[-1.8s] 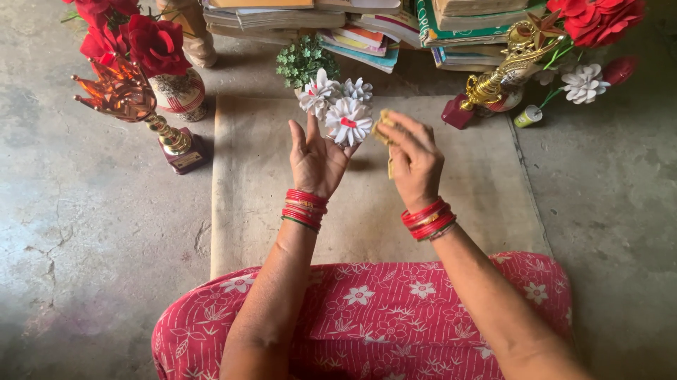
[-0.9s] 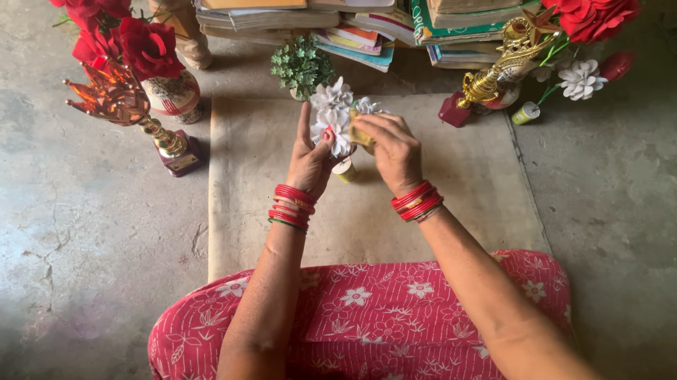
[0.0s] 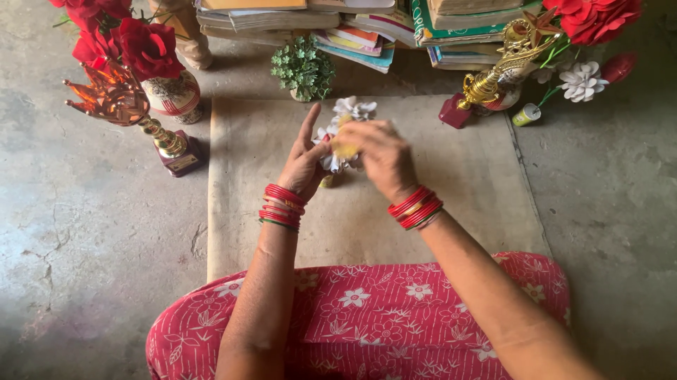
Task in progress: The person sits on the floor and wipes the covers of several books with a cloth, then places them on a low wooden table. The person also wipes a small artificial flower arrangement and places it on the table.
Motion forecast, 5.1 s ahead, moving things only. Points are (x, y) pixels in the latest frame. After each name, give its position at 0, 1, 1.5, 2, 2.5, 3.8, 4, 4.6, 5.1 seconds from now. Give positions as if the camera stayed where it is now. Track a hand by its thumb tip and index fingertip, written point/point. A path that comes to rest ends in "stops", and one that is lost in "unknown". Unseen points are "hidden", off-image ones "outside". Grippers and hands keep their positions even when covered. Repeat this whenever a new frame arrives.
white artificial flower arrangement in small pot: (341, 135) (340, 140) (350, 130) (356, 132) (349, 126) (350, 132) (347, 127) (344, 131) (345, 137)
yellow wiping cloth: (346, 142) (394, 133) (378, 161) (380, 169) (355, 158) (377, 171) (348, 166) (355, 170) (367, 164)
left hand: (328, 143)/(315, 109) (313, 144)/(308, 102) (345, 144)/(309, 113) (346, 146)/(312, 114) (339, 147)/(317, 118) (337, 152)/(328, 131) (337, 150)/(328, 129) (332, 150)/(322, 125) (320, 137)/(312, 121)
right hand: (368, 144)/(343, 136) (406, 120)/(405, 107) (382, 151)/(376, 140) (381, 160)/(372, 144) (371, 159)/(351, 146) (399, 176)/(379, 152) (364, 172)/(347, 160) (376, 168)/(352, 159) (386, 168)/(362, 149)

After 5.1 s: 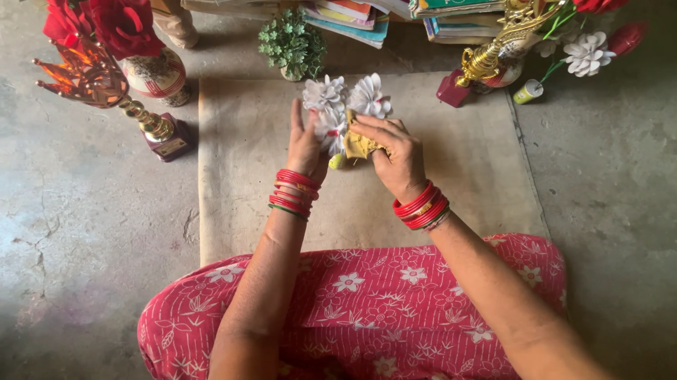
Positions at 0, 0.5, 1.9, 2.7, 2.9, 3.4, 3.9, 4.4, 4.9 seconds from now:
white artificial flower arrangement in small pot: (338, 114) (345, 118) (356, 124) (348, 129) (347, 124) (341, 114) (341, 114) (337, 107) (334, 110)
yellow wiping cloth: (361, 141) (371, 118) (378, 120) (403, 122) (383, 120) (385, 120) (378, 123) (387, 119) (389, 133)
left hand: (312, 115)/(304, 98) (342, 138)/(305, 94) (347, 146)/(320, 92) (320, 127)/(304, 99) (322, 127)/(302, 99) (343, 131)/(310, 115) (340, 129)/(336, 118) (337, 131)/(342, 119) (345, 137)/(349, 126)
right hand: (381, 145)/(356, 126) (395, 123)/(366, 102) (400, 112)/(371, 103) (411, 127)/(408, 98) (384, 136)/(379, 107) (383, 134)/(377, 100) (394, 133)/(375, 100) (403, 121)/(384, 100) (410, 137)/(388, 108)

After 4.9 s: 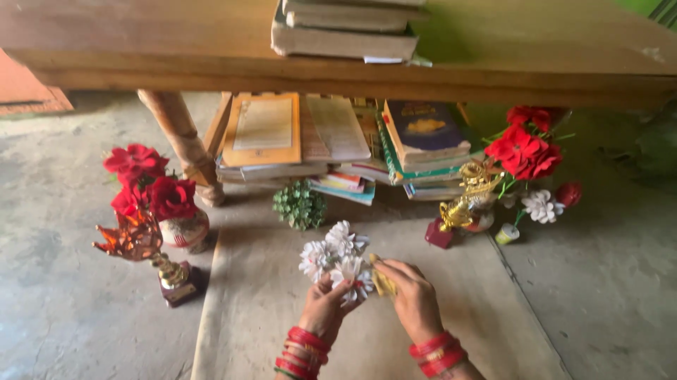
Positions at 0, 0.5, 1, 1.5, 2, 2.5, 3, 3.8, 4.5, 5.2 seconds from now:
white artificial flower arrangement in small pot: (338, 260) (341, 258) (340, 260) (343, 265) (339, 264) (347, 283) (355, 297) (354, 288) (353, 277) (334, 289)
yellow wiping cloth: (382, 279) (386, 283) (373, 331) (358, 322) (354, 318) (360, 326) hidden hidden (412, 280) (346, 275)
left hand: (348, 282)/(351, 272) (347, 275)/(350, 267) (325, 270)/(335, 273) (348, 283)/(352, 281) (308, 289)/(316, 266) (335, 286)/(336, 277) (345, 296)/(347, 293) (338, 293)/(341, 283) (354, 296)/(340, 272) (344, 292)/(342, 281)
right hand: (400, 282)/(378, 259) (400, 286)/(384, 267) (360, 316)/(360, 273) (348, 303)/(353, 286) (343, 297)/(345, 288) (349, 303)/(352, 291) (350, 301)/(352, 289) (353, 299)/(353, 288) (409, 265)/(410, 253) (368, 282)/(350, 273)

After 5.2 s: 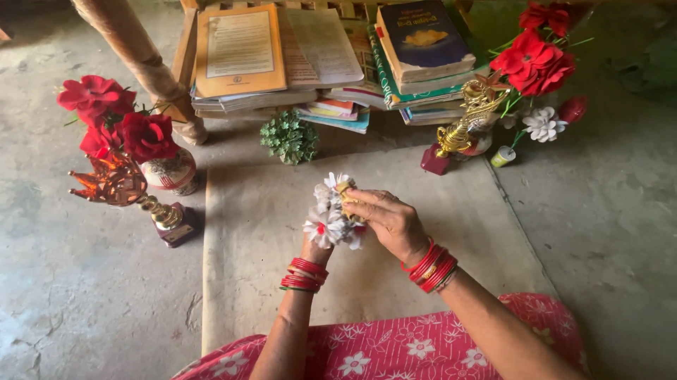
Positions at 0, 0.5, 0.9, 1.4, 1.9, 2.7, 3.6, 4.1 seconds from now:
white artificial flower arrangement in small pot: (334, 213) (341, 205) (335, 200) (318, 185) (326, 188) (318, 197) (328, 208) (346, 199)
yellow wiping cloth: (349, 198) (341, 156) (335, 179) (356, 171) (363, 181) (346, 192) (341, 198) (380, 190)
left hand: (345, 216)/(343, 205) (341, 207)/(341, 203) (347, 211)/(348, 198) (331, 200)/(330, 189) (332, 201)/(328, 183) (329, 204)/(327, 198) (346, 217)/(343, 208) (341, 215)/(337, 202)
right hand: (372, 205)/(354, 196) (375, 178)/(345, 171) (367, 187)/(344, 184) (380, 183)/(357, 167) (387, 188)/(364, 169) (371, 214)/(356, 208) (369, 204)/(342, 197) (397, 192)/(375, 179)

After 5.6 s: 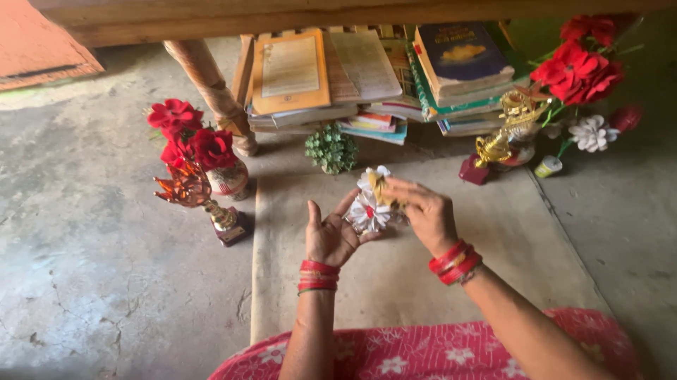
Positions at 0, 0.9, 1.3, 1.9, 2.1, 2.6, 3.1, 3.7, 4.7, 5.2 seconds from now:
white artificial flower arrangement in small pot: (371, 205) (369, 224) (371, 207) (375, 215) (378, 214) (364, 206) (364, 205) (362, 199) (370, 215) (350, 186)
yellow wiping cloth: (383, 190) (366, 192) (383, 179) (371, 177) (384, 179) (399, 181) (403, 195) (385, 197) (378, 215) (376, 222)
left hand: (305, 198)/(360, 189) (310, 198)/(351, 187) (313, 194)/(351, 183) (325, 197)/(363, 190) (326, 198)/(362, 190) (326, 197)/(349, 186) (344, 206)/(338, 188) (347, 211)/(334, 188) (326, 214)/(345, 201) (337, 211)/(350, 206)
right hand: (405, 201)/(383, 190) (388, 198)/(366, 191) (394, 185)/(381, 170) (402, 184)/(379, 178) (408, 186)/(385, 175) (422, 191)/(401, 175) (413, 197)/(400, 177) (405, 205)/(383, 197) (374, 241)/(373, 226) (371, 225)/(373, 205)

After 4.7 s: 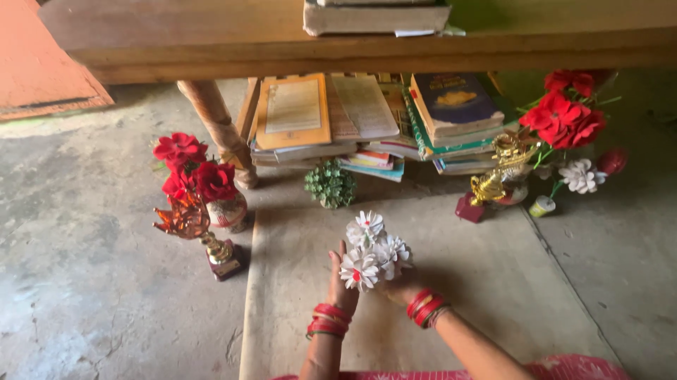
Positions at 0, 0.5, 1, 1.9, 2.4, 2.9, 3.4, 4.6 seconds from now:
white artificial flower arrangement in small pot: (372, 251) (353, 222) (351, 223) (360, 204) (311, 142) outside outside outside
yellow wiping cloth: (380, 252) (378, 258) (380, 267) (380, 268) (333, 221) (262, 111) (195, 60) (173, 58)
left hand: (329, 250)/(347, 237) (340, 246)/(352, 241) (367, 261)/(356, 245) (354, 250)/(347, 231) (304, 203)/(287, 174) (227, 81)/(213, 51) (160, 35)/(140, 9) (159, 46)/(132, 15)
right hand: (376, 278)/(375, 262) (373, 261)/(375, 241) (374, 258)/(375, 234) (369, 250)/(371, 237) (317, 198)/(312, 178) (246, 85)/(234, 60) (175, 34)/(166, 14) (172, 54)/(163, 13)

